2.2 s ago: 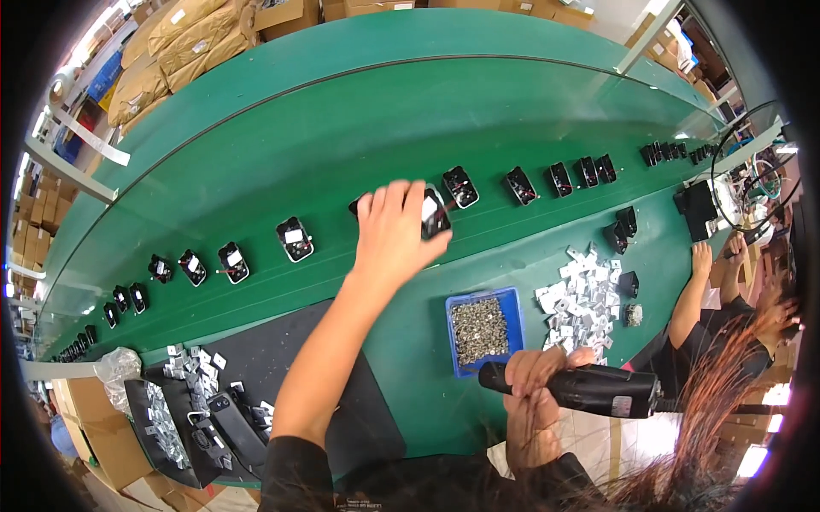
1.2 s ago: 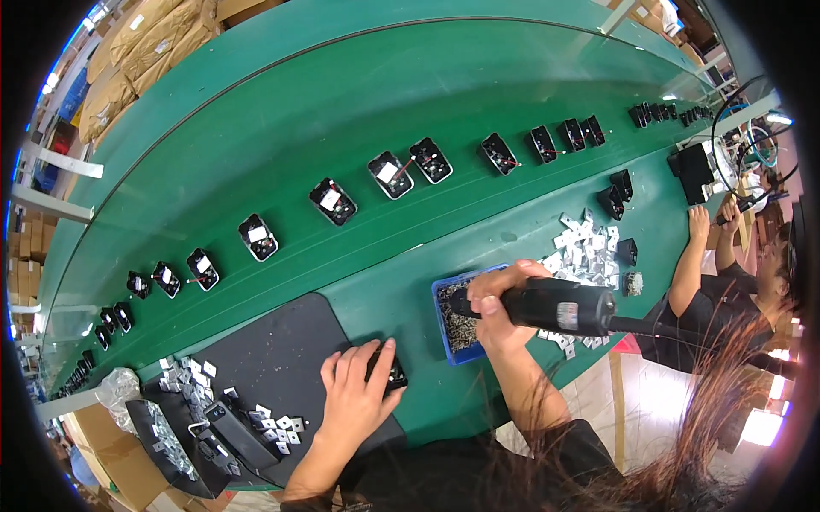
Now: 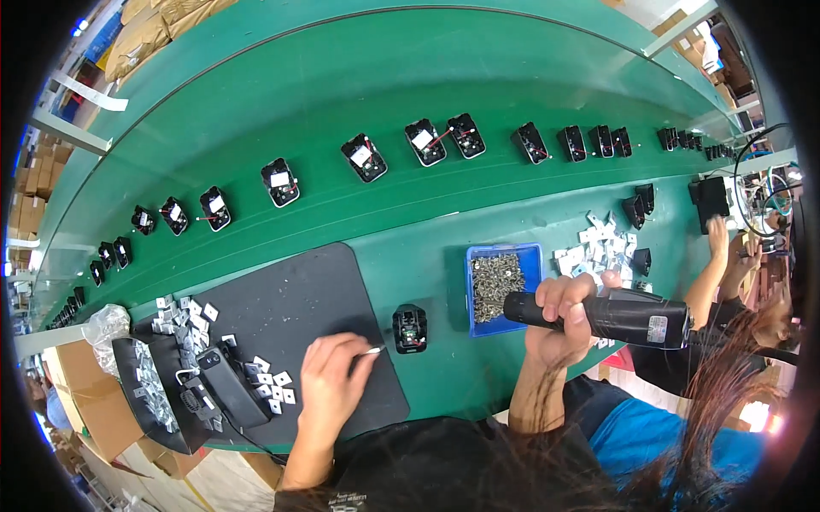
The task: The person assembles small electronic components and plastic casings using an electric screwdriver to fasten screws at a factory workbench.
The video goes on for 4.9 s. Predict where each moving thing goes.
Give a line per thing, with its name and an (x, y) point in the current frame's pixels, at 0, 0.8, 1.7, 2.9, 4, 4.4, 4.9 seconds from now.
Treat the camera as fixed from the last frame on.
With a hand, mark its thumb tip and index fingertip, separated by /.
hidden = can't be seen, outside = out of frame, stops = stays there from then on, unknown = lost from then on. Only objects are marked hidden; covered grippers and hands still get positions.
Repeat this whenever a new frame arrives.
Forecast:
black electric screwdriver: (602, 315) (591, 295) (636, 351) (648, 337) (620, 331) (602, 329) (562, 325)
black plastic casing: (410, 329) (416, 328) (417, 315) hidden (443, 313) (449, 319) (455, 316)
small square metal plate: (374, 351) (411, 322) hidden hidden hidden (448, 314) hidden
left hand: (369, 358)/(363, 351) (408, 328)/(409, 305) (502, 319)/(504, 299) (507, 329)/(510, 314) (470, 343)/(469, 331) (437, 356)/(432, 287) (457, 342)/(457, 288)
right hand: (572, 308)/(607, 266) (542, 281)/(582, 252) (623, 362)/(655, 323) (640, 352)/(668, 299) (556, 342)/(598, 293) (546, 327)/(597, 287) (496, 315)/(544, 293)

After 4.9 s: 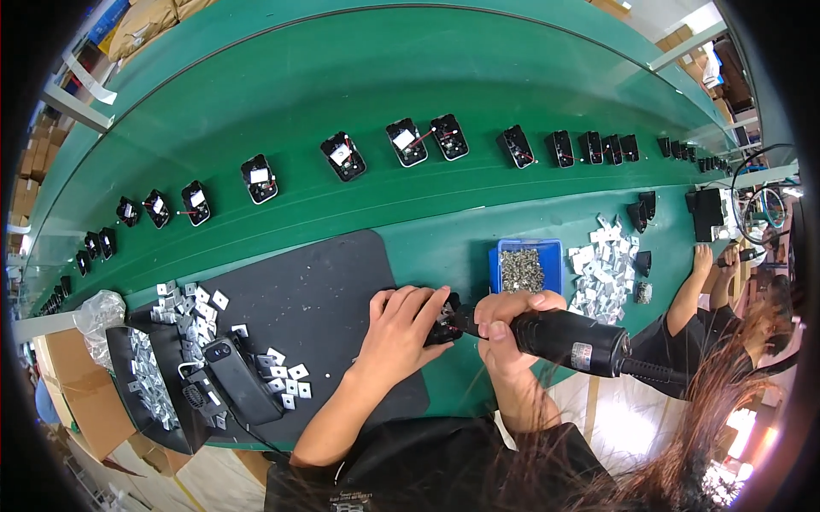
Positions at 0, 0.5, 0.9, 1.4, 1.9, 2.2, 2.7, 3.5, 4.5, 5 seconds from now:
black electric screwdriver: (551, 335) (537, 352) (548, 340) (542, 350) (555, 348) (562, 347) (570, 343) (585, 344) (588, 334) (594, 329)
black plastic casing: (442, 319) (446, 317) (452, 316) (452, 315) (461, 313) (466, 313) (470, 311) (477, 310) (485, 308) (490, 308)
left hand: (443, 345)/(445, 290) (446, 341)/(450, 288) (451, 339)/(455, 288) (453, 340)/(459, 288) (459, 337)/(466, 286) (464, 335)/(470, 286) (469, 334)/(475, 284) (476, 332)/(481, 283) (484, 332)/(491, 280) (489, 330)/(494, 280)
right hand: (484, 322)/(534, 302) (474, 330)/(519, 320) (521, 385)/(545, 292) (553, 338)/(525, 327) (568, 362)/(551, 338) (564, 409)/(547, 343) (585, 406)/(564, 333) (614, 393)/(587, 330) (612, 376)/(573, 327) (616, 347)/(579, 323)

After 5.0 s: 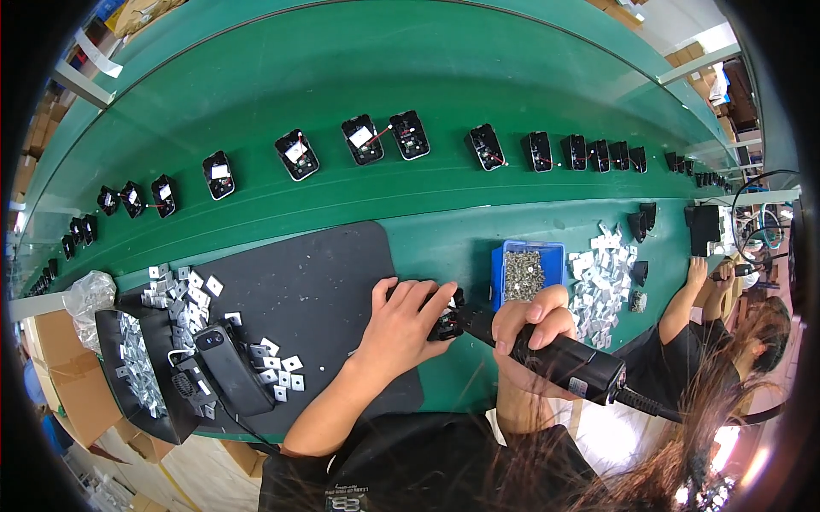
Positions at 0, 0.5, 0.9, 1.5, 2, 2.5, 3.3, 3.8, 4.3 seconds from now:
black electric screwdriver: (548, 355) (560, 359) (564, 356) (567, 351) (564, 351) (682, 364) (618, 268) (646, 296) (637, 303)
black plastic casing: (446, 316) (453, 315) (458, 314) (464, 313) (466, 314) (479, 210) (433, 126) stops
black plastic casing: (409, 134) (409, 134) (409, 134) (409, 134) (409, 134) (409, 134) (449, 271) (462, 285) (462, 285)
right hand: (573, 378)/(532, 346) (588, 414)/(556, 344) (592, 428)/(563, 337) (575, 425)/(556, 341) (555, 408)/(539, 343) (695, 406)/(732, 342) (575, 253)/(614, 236) (654, 300)/(679, 265) (651, 316)/(674, 270)

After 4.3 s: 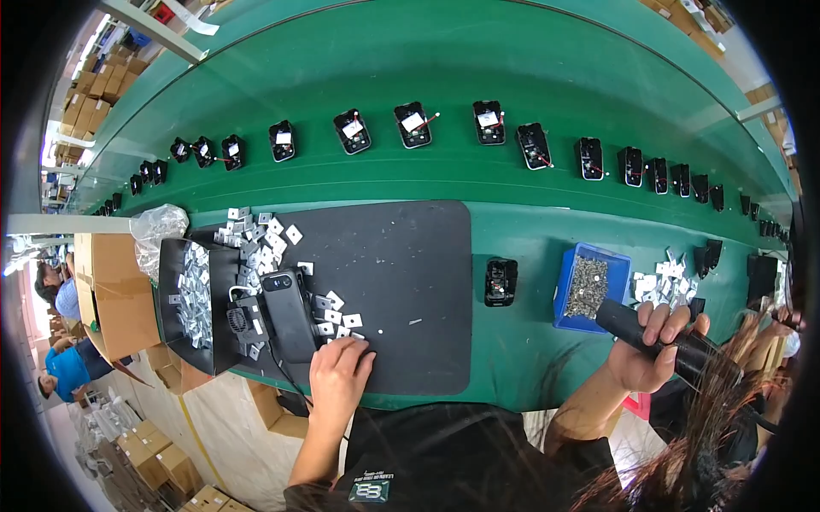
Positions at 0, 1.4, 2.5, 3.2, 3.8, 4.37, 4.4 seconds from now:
black electric screwdriver: (660, 339) (670, 364) (665, 380) (657, 352) (622, 319) (627, 317) (631, 318)
black plastic casing: (501, 282) (501, 282) (501, 282) (501, 282) (516, 278) (521, 280) (522, 281)
small square metal plate: (357, 338) (504, 281) (523, 270) stops
left hand: (370, 357)/(361, 346) (490, 282)/(490, 274) (526, 352)/(534, 337) (522, 344)/(530, 298) (515, 302)/(527, 250) (520, 306)/(530, 252) (520, 308)/(530, 251)
right hand: (669, 357)/(704, 315) (663, 377)/(692, 348) (658, 413)/(688, 373) (639, 374)/(670, 332) (579, 304)/(619, 294) (594, 309)/(631, 298) (599, 313)/(635, 301)

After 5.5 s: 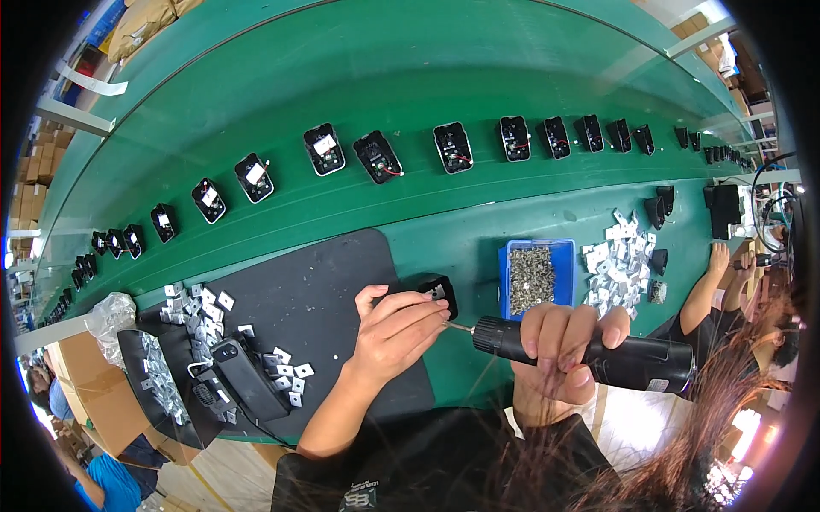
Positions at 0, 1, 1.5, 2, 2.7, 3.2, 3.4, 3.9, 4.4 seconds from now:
black electric screwdriver: (587, 352) (563, 325) (562, 324) (580, 319) (624, 275) (625, 290) (635, 281) (638, 297) (648, 297)
black plastic casing: (437, 297) (447, 299) (452, 296) (457, 294) (380, 143) stops
black plastic casing: (377, 156) (377, 156) (377, 156) (377, 156) (371, 176) (445, 306) (459, 297) stops
small square metal plate: hidden hidden hidden hidden hidden hidden hidden (339, 369) (457, 298)
left hand: (437, 327)/(442, 316) (450, 326)/(447, 270) (454, 321)/(454, 267) (455, 315)/(454, 261) (374, 190)/(360, 130) (459, 340)/(471, 283) (398, 361)/(386, 342) (341, 374)/(335, 370) (451, 307)/(451, 297)
right hand: (579, 381)/(614, 333) (514, 323)/(556, 302) (509, 320)/(549, 303) (535, 335)/(577, 299) (591, 256)/(625, 241) (624, 286)/(654, 263) (631, 281)/(656, 256) (632, 298)/(659, 269) (629, 293)/(656, 267)

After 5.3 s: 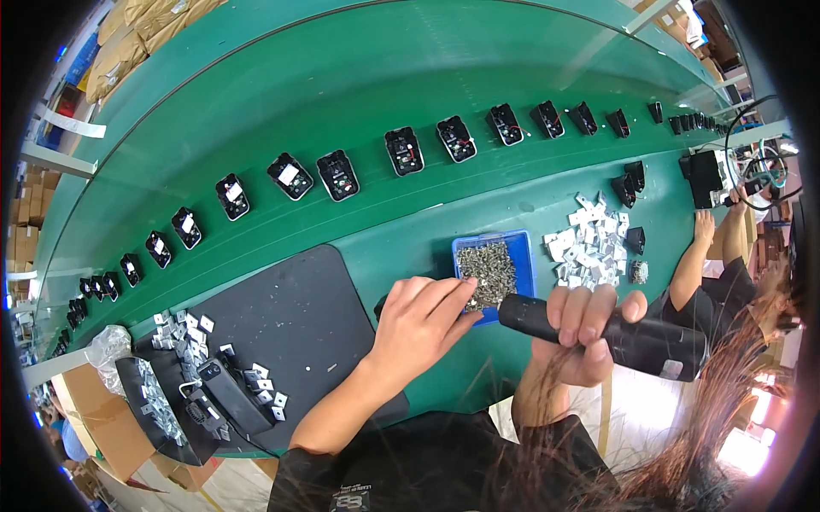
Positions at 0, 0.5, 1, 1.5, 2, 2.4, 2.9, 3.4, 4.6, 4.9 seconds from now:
black electric screwdriver: (602, 334) (618, 347) (582, 333) (527, 324) (514, 325) (507, 345) (605, 321) (536, 305) (564, 322) (575, 320)
black plastic casing: (383, 308) (383, 308) (400, 313) (415, 318) (418, 314) (419, 312) (352, 154) (340, 164) stops
black plastic casing: (337, 175) (337, 175) (337, 175) (337, 175) (337, 175) (337, 175) (339, 194) (341, 212) (403, 309) (403, 309)
small square metal plate: hidden hidden hidden hidden hidden hidden hidden hidden (273, 366) (301, 351)
left hand: (470, 318)/(473, 291) (478, 323)/(483, 305) (453, 324)/(449, 309) (420, 343)/(410, 284) (426, 334)/(417, 283) (430, 331)/(420, 280) (365, 184)/(338, 127) (355, 224)/(336, 164) (276, 376)/(267, 361) (309, 360)/(298, 356)
right hand: (596, 350)/(633, 309) (610, 369)/(647, 327) (572, 352)/(596, 307) (478, 330)/(519, 298) (454, 330)/(493, 308) (441, 336)/(481, 321) (567, 323)/(607, 293) (474, 302)/(515, 274) (554, 328)/(581, 286) (555, 330)/(584, 290)

